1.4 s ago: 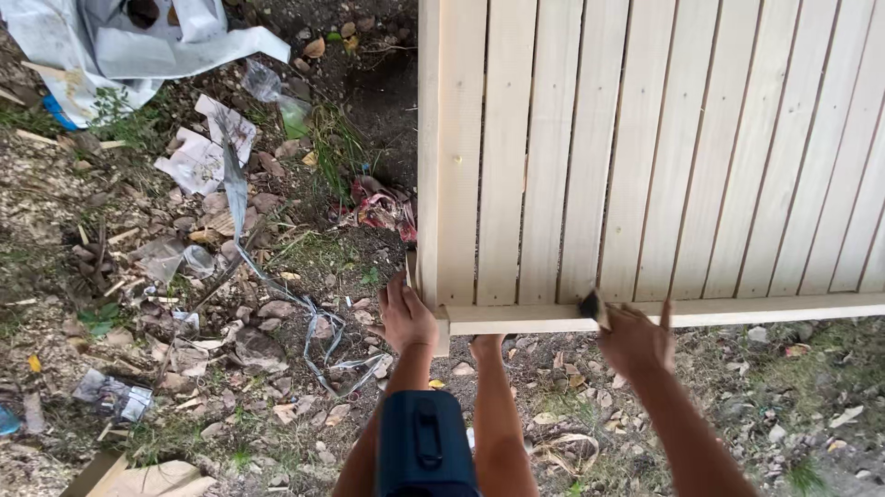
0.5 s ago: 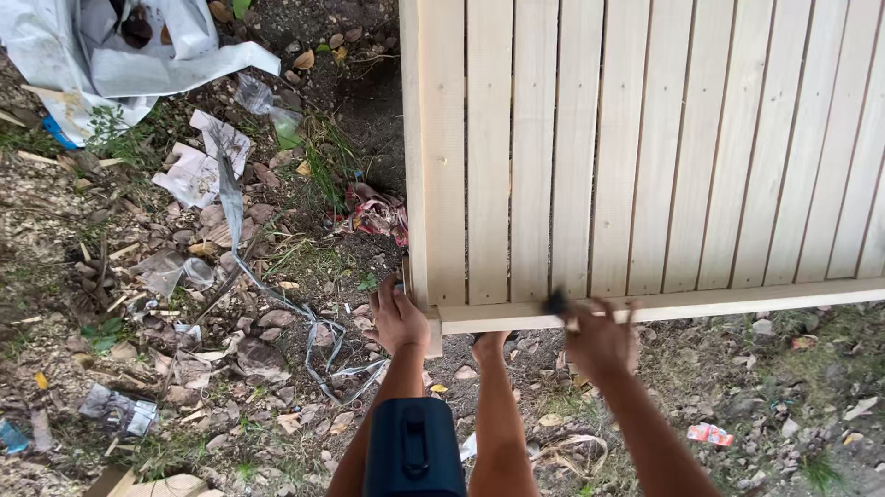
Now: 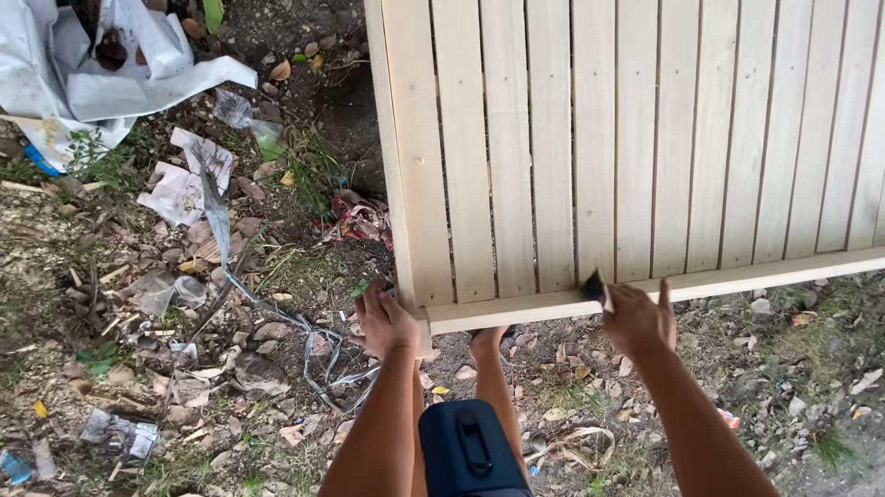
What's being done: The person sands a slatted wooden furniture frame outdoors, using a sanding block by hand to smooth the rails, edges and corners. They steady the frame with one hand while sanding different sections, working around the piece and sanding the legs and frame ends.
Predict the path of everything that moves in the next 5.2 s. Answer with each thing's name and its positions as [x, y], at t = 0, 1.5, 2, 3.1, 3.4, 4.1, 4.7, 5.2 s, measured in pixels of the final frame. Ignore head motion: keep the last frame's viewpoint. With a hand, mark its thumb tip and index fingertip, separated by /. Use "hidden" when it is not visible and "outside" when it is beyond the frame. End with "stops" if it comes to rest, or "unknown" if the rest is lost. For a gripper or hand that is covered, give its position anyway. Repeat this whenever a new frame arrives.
folded tan and black sandpaper: [599, 291] [613, 287] [667, 279] [388, 336] [437, 329] [475, 319] [442, 320] [498, 317]
left hand: [381, 293]/[380, 280] [486, 265]/[477, 235] [478, 269]/[473, 237] [323, 290]/[296, 269] [374, 290]/[362, 275] [383, 280]/[370, 274] [368, 283]/[369, 279] [366, 287]/[366, 283]
right hand: [588, 295]/[577, 280] [626, 308]/[616, 295] [673, 295]/[674, 300] [406, 352]/[399, 301] [436, 339]/[435, 282] [467, 327]/[461, 281] [446, 329]/[434, 287] [487, 328]/[483, 279]

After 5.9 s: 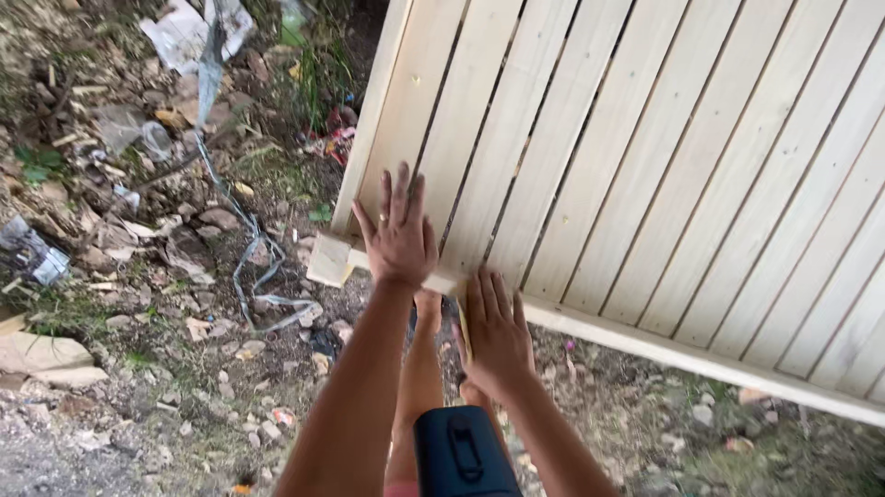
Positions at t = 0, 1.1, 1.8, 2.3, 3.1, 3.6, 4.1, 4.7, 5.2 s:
folded tan and black sandpaper: [465, 309] [497, 303] [502, 307] [451, 310] [529, 306] [518, 317] [579, 317] [429, 281] [371, 267]
left hand: [430, 223]/[422, 176] [452, 237]/[444, 195] [438, 232]/[432, 191] [435, 228]/[428, 187] [434, 229]/[428, 194] [426, 228]/[423, 197] [428, 233]/[428, 203] [338, 221]/[338, 182] [336, 210]/[326, 188]
right hand: [452, 311]/[470, 266] [476, 313]/[499, 269] [495, 328]/[511, 282] [474, 330]/[485, 283] [522, 317]/[546, 289] [513, 326]/[529, 289] [580, 320]/[570, 329] [436, 305]/[440, 300] [385, 293]/[385, 286]

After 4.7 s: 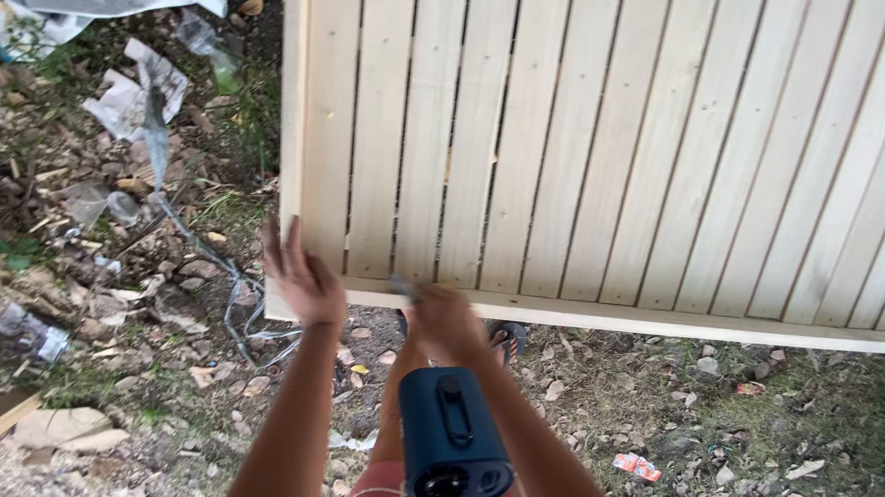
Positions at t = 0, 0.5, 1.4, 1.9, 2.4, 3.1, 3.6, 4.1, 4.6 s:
folded tan and black sandpaper: [409, 289] [351, 286] [638, 302] [528, 289] [488, 291] [525, 296] [486, 291] [587, 293] [660, 307]
left hand: [305, 250]/[297, 213] [304, 239]/[291, 219] [250, 234]/[235, 218] [473, 254]/[456, 222] [474, 266]/[469, 227] [460, 270]/[462, 226] [461, 272]/[462, 226] [471, 272]/[469, 228] [475, 277]/[474, 234]
right hand: [419, 311]/[424, 305] [368, 308]/[368, 301] [639, 329]/[638, 321] [542, 314]/[525, 290] [509, 316]/[503, 308] [538, 326]/[532, 303] [511, 307]/[509, 310] [611, 322]/[595, 305] [680, 325]/[677, 332]

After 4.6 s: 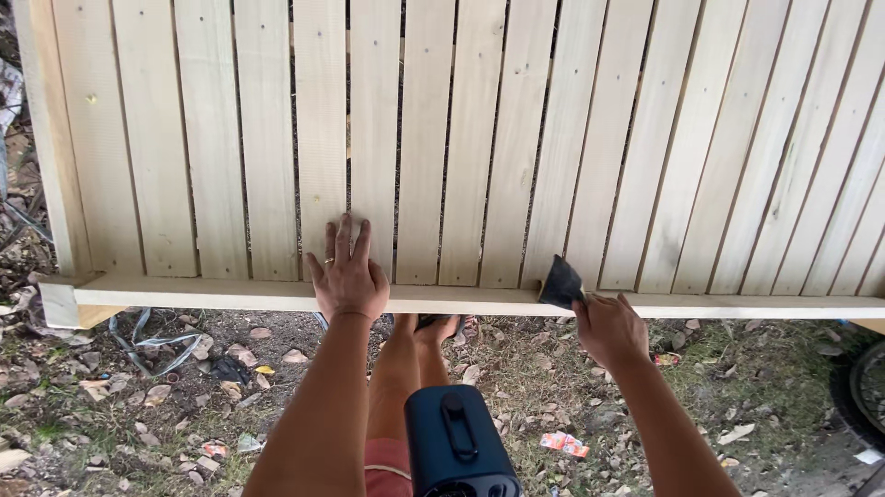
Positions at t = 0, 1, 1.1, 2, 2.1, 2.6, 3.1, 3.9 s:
folded tan and black sandpaper: [564, 284] [447, 307] [491, 307] [649, 283] [623, 280] [645, 274] [551, 286] [703, 292]
left hand: [368, 266]/[364, 222] [367, 279]/[364, 239] [365, 277]/[363, 238] [329, 251]/[319, 214] [343, 249]/[335, 212] [481, 240]/[470, 200] [457, 247]/[451, 208] [463, 254]/[458, 217]
right hand: [581, 301]/[583, 309] [433, 324]/[433, 315] [492, 315]/[483, 308] [649, 297]/[652, 318] [624, 290]/[629, 299] [654, 288]/[653, 291] [554, 308]/[553, 298] [682, 304]/[679, 280]

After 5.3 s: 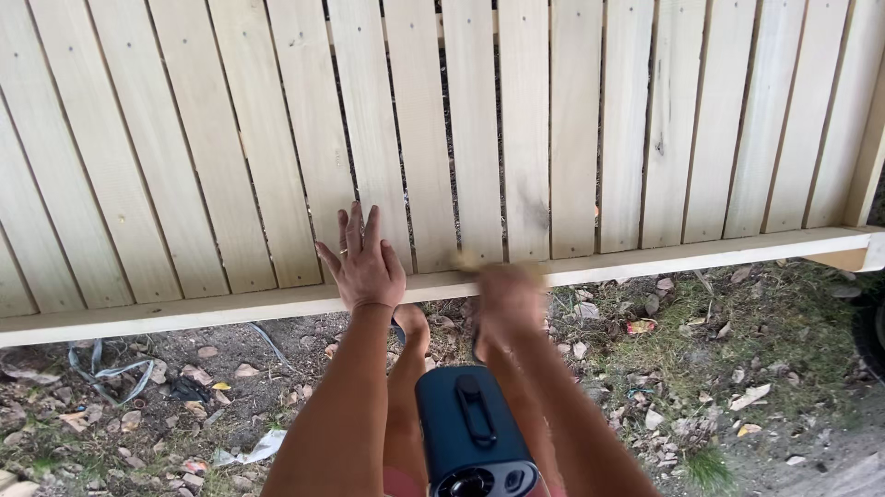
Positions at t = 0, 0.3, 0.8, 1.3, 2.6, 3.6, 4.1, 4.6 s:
folded tan and black sandpaper: [487, 266] [446, 273] [670, 238] [672, 249] [611, 257] [756, 255] [699, 257] [668, 265]
left hand: [383, 244]/[374, 207] [368, 240]/[355, 203] [456, 226]/[444, 189] [475, 240]/[465, 202] [473, 244]/[464, 205] [458, 251]/[451, 216] [483, 246]/[471, 212] [565, 248]/[554, 212]
right hand: [485, 276]/[481, 285] [428, 283]/[422, 272] [672, 256]/[668, 251] [676, 267]/[666, 256] [616, 265]/[601, 256] [705, 268]/[704, 248] [662, 270]/[658, 250] [640, 283]/[635, 261]

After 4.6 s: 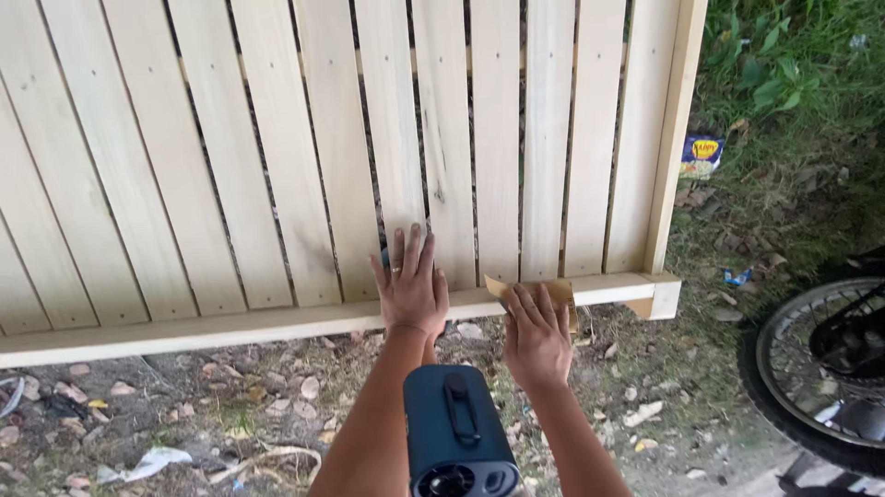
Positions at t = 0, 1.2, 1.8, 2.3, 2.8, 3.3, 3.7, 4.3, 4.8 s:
folded tan and black sandpaper: [536, 293] [638, 280] [626, 281] [591, 276] [617, 261] [483, 256] [421, 282] [395, 291] [384, 287]
left hand: [437, 273]/[428, 237] [426, 285]/[425, 247] [426, 281]/[426, 244] [409, 271]/[411, 235] [405, 254]/[400, 219] [478, 250]/[471, 244] [463, 282]/[453, 278] [413, 301]/[417, 292] [398, 297]/[387, 307]
right hand: [507, 310]/[508, 287] [622, 283]/[642, 294] [621, 288]/[625, 295] [573, 283]/[563, 269] [586, 270]/[571, 262] [501, 253]/[487, 257] [602, 252]/[605, 241] [590, 262]/[582, 250] [586, 266]/[583, 250]

